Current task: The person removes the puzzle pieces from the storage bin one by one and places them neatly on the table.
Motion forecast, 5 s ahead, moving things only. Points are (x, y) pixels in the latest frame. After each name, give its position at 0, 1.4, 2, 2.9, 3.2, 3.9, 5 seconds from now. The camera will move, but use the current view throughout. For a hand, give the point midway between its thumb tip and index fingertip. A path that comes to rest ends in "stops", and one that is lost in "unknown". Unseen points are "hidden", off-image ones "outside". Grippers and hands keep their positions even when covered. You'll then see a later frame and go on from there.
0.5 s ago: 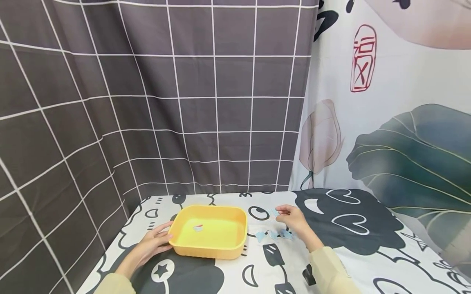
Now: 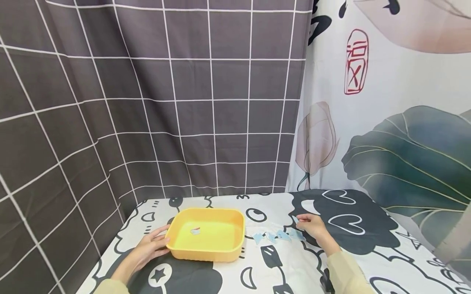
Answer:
light blue puzzle piece: (295, 219) (308, 234) stops
right hand: (301, 224) (313, 227) (270, 212) (212, 216) (198, 221) (196, 228) (198, 236)

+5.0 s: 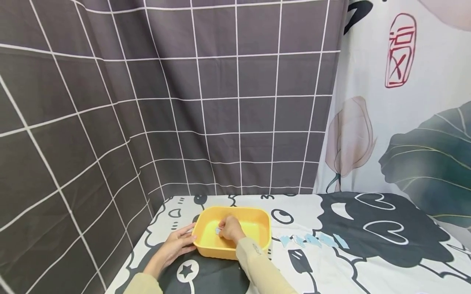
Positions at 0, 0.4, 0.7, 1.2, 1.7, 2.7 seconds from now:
light blue puzzle piece with red mark: (218, 231) (217, 230) (214, 222) (227, 213) (267, 200) hidden
right hand: (223, 235) (221, 234) (217, 225) (232, 216) (270, 205) unknown

